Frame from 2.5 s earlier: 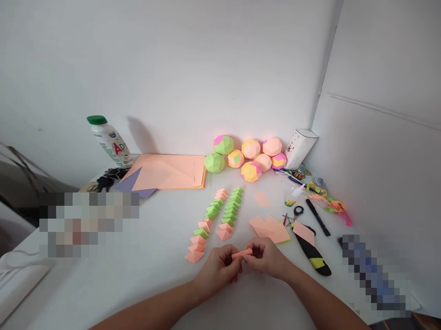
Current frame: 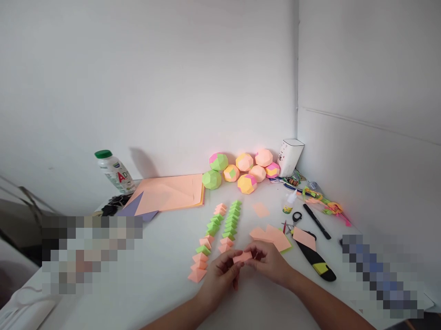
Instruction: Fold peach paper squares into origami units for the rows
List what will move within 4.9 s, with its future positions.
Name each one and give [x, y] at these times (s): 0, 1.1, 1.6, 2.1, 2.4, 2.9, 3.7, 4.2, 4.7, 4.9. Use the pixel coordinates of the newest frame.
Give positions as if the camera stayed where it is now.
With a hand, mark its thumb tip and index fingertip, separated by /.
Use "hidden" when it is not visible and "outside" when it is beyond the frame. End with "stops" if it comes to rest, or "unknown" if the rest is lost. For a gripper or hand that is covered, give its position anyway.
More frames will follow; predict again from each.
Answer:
left hand: [243, 261]/[243, 255] [245, 261]/[244, 254] [245, 262]/[246, 258] [241, 258]/[246, 271] [243, 260]/[238, 264] [240, 256]/[234, 269] [242, 260]/[238, 260] [240, 259]/[234, 267] [238, 258]/[233, 259] [242, 266]/[243, 252]
right hand: [247, 260]/[245, 257] [247, 263]/[253, 262] [247, 261]/[252, 265] [249, 256]/[248, 254] [247, 256]/[245, 245] [245, 257]/[251, 265] [244, 260]/[258, 268] [245, 265]/[244, 259] [245, 259]/[258, 266] [245, 261]/[260, 267]

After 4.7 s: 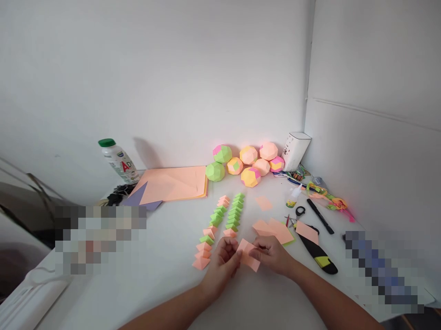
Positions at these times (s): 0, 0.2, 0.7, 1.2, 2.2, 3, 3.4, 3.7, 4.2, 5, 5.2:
peach paper square: [248, 255] [248, 254] [249, 253] [249, 253] [249, 255] [251, 255] [252, 259] [252, 260] [252, 260] [249, 268] [248, 261]
left hand: [242, 249]/[237, 250] [246, 257]/[247, 244] [245, 254]/[246, 244] [245, 253]/[249, 247] [246, 254]/[252, 256] [247, 254]/[248, 254] [247, 254]/[248, 251] [246, 252]/[247, 255] [244, 249]/[240, 259] [243, 260]/[241, 266] [241, 254]/[238, 260]
right hand: [249, 250]/[261, 258] [249, 252]/[263, 258] [249, 249]/[255, 256] [249, 250]/[254, 254] [249, 251]/[254, 253] [251, 246]/[255, 248] [249, 251]/[247, 253] [249, 250]/[248, 254] [250, 250]/[250, 254] [253, 259]/[252, 263] [257, 252]/[257, 254]

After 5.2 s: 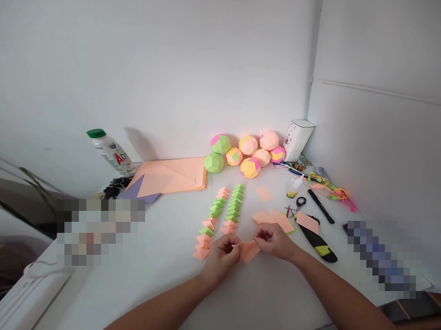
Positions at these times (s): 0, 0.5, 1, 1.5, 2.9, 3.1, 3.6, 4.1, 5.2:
peach paper square: [248, 251] [252, 250] [250, 249] [247, 254] [247, 246] [247, 245] [248, 240] [246, 245] [248, 252]
left hand: [241, 245]/[239, 251] [238, 237]/[234, 248] [242, 241]/[237, 235] [241, 246]/[237, 242] [246, 245]/[248, 237] [245, 245]/[250, 242] [241, 242]/[241, 230] [241, 243]/[241, 231] [239, 247]/[240, 253]
right hand: [258, 243]/[258, 244] [252, 242]/[258, 248] [250, 236]/[250, 240] [251, 250]/[247, 240] [250, 240]/[258, 245] [250, 241]/[257, 244] [252, 236]/[257, 238] [250, 242]/[245, 241] [255, 245]/[254, 253]

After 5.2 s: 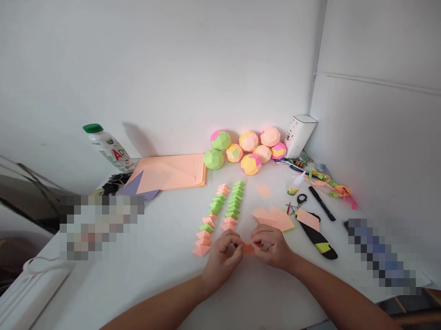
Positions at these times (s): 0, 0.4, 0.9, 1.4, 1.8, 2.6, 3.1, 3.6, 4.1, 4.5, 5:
peach paper square: [248, 248] [248, 250] [246, 240] [243, 231] [245, 232] [246, 235] [245, 233] [245, 236] [246, 246] [245, 242] [245, 241]
left hand: [239, 243]/[240, 249] [244, 245]/[244, 251] [238, 237]/[239, 244] [237, 235]/[239, 226] [239, 237]/[239, 226] [239, 240]/[239, 230] [241, 239]/[238, 228] [243, 241]/[242, 227] [243, 245]/[242, 227] [240, 242]/[241, 223] [242, 242]/[243, 226]
right hand: [256, 242]/[255, 250] [254, 244]/[253, 252] [251, 238]/[246, 232] [249, 242]/[243, 235] [250, 236]/[249, 230] [249, 240]/[250, 231] [252, 236]/[249, 231] [250, 236]/[254, 236] [250, 236]/[252, 234] [247, 240]/[256, 246] [250, 238]/[254, 246]

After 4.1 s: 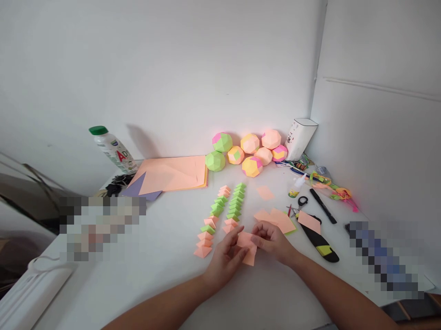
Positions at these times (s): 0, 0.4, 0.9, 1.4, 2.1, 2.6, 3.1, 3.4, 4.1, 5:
left hand: [244, 247]/[243, 229] [241, 244]/[242, 225] [244, 244]/[244, 228] [247, 247]/[249, 234] [247, 246]/[255, 245] [248, 248]/[255, 248] [247, 249]/[257, 243] [248, 249]/[257, 246] [250, 246]/[251, 252] [248, 243]/[247, 253]
right hand: [251, 237]/[253, 236] [249, 242]/[257, 248] [251, 240]/[256, 248] [250, 243]/[256, 250] [253, 241]/[262, 248] [252, 241]/[251, 242] [252, 242]/[254, 242] [251, 243]/[256, 243] [251, 245]/[249, 242] [250, 243]/[245, 245]

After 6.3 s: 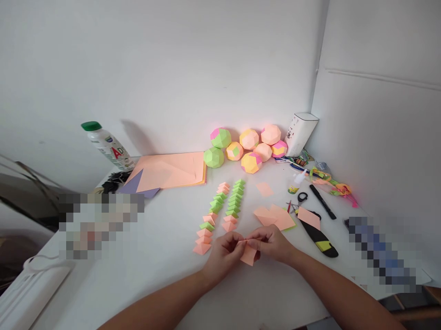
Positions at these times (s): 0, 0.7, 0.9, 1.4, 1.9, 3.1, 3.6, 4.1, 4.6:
peach paper square: [249, 253] [248, 255] [249, 255] [248, 248] [248, 244] [248, 246] [251, 250] stops
left hand: [248, 240]/[246, 248] [246, 246]/[245, 250] [246, 245]/[245, 250] [243, 240]/[240, 246] [241, 238]/[238, 243] [248, 248]/[249, 227] [248, 245]/[242, 246] [251, 245]/[248, 251] [253, 249]/[245, 241]
right hand: [248, 242]/[245, 245] [254, 245]/[255, 251] [254, 245]/[253, 248] [261, 234]/[261, 237] [253, 233]/[255, 239] [250, 246]/[257, 246] [248, 241]/[254, 245] [250, 238]/[261, 245] [251, 237]/[259, 243]

